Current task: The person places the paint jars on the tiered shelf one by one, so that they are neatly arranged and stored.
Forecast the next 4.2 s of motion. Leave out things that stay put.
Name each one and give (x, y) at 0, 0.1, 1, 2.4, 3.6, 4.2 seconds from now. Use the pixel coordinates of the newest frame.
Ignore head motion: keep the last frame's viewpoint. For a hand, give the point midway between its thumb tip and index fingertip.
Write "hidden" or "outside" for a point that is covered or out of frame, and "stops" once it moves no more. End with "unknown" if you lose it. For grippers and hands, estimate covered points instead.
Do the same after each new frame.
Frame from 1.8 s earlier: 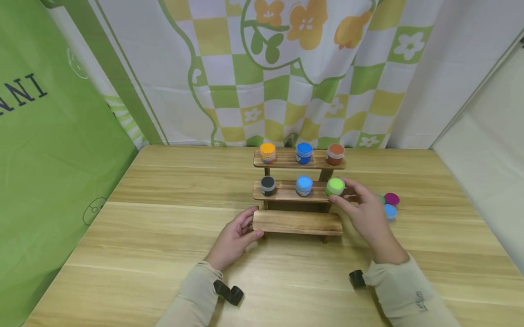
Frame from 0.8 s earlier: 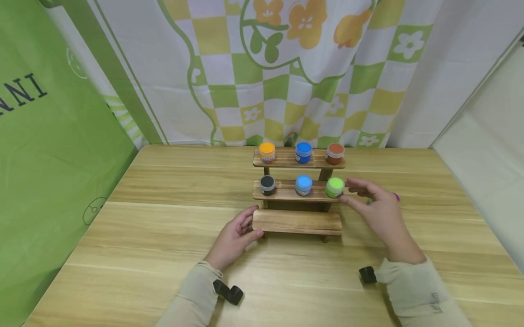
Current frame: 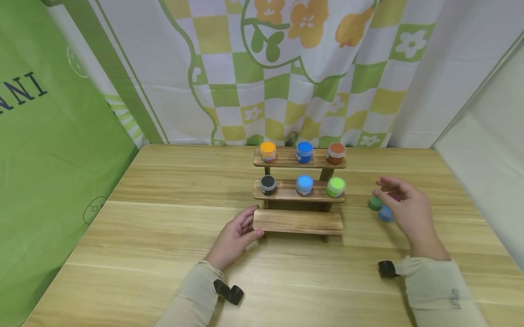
magenta paint jar: (394, 198) (394, 198) (393, 199) (398, 189) (372, 189) (334, 204)
right hand: (379, 184) (381, 184) (391, 192) (399, 184) (373, 184) (336, 203)

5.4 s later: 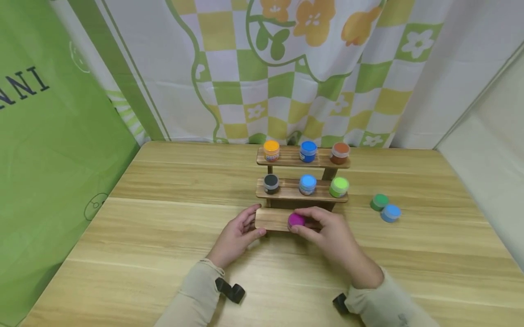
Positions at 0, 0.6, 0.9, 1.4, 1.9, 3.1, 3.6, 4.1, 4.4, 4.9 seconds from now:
magenta paint jar: (296, 222) (281, 219) (273, 217) stops
right hand: (297, 221) (282, 218) (274, 216) (275, 216) (290, 218) (332, 217) (342, 215) (369, 205) (381, 203) (393, 201)

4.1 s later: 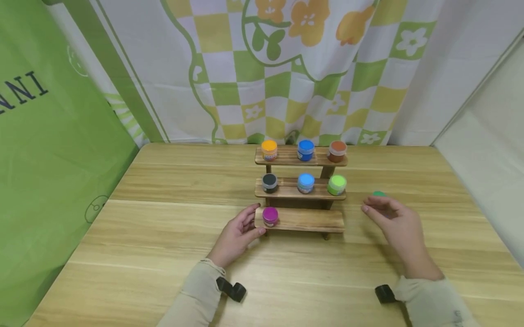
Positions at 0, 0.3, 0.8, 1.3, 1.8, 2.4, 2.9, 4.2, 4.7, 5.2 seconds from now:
light blue paint jar: (388, 210) (388, 210) (388, 210) (389, 209) (389, 209) (382, 203) (366, 206) (335, 217) (325, 217) (314, 216)
right hand: (367, 203) (379, 200) (390, 198) (389, 204) (388, 204) (383, 198) (367, 203) (336, 215) (327, 216) (316, 216)

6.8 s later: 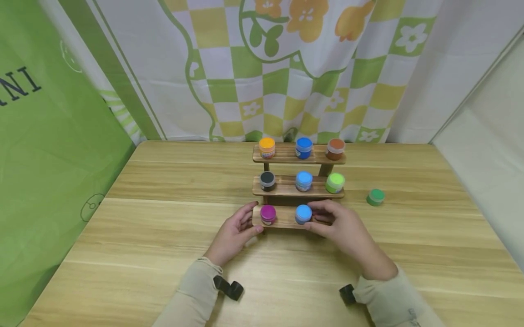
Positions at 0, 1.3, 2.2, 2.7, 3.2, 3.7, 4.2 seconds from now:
right hand: (309, 215) (348, 204) (374, 187) (379, 189) (380, 190) (379, 192) (375, 196)

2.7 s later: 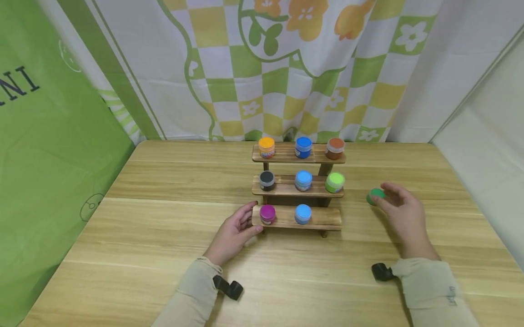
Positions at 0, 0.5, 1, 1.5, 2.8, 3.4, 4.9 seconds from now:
dark green paint jar: (376, 196) (375, 196) (375, 197) (372, 199) (357, 216) (349, 217) (332, 216)
right hand: (379, 188) (380, 189) (379, 191) (375, 195) (360, 211) (353, 214) (336, 212)

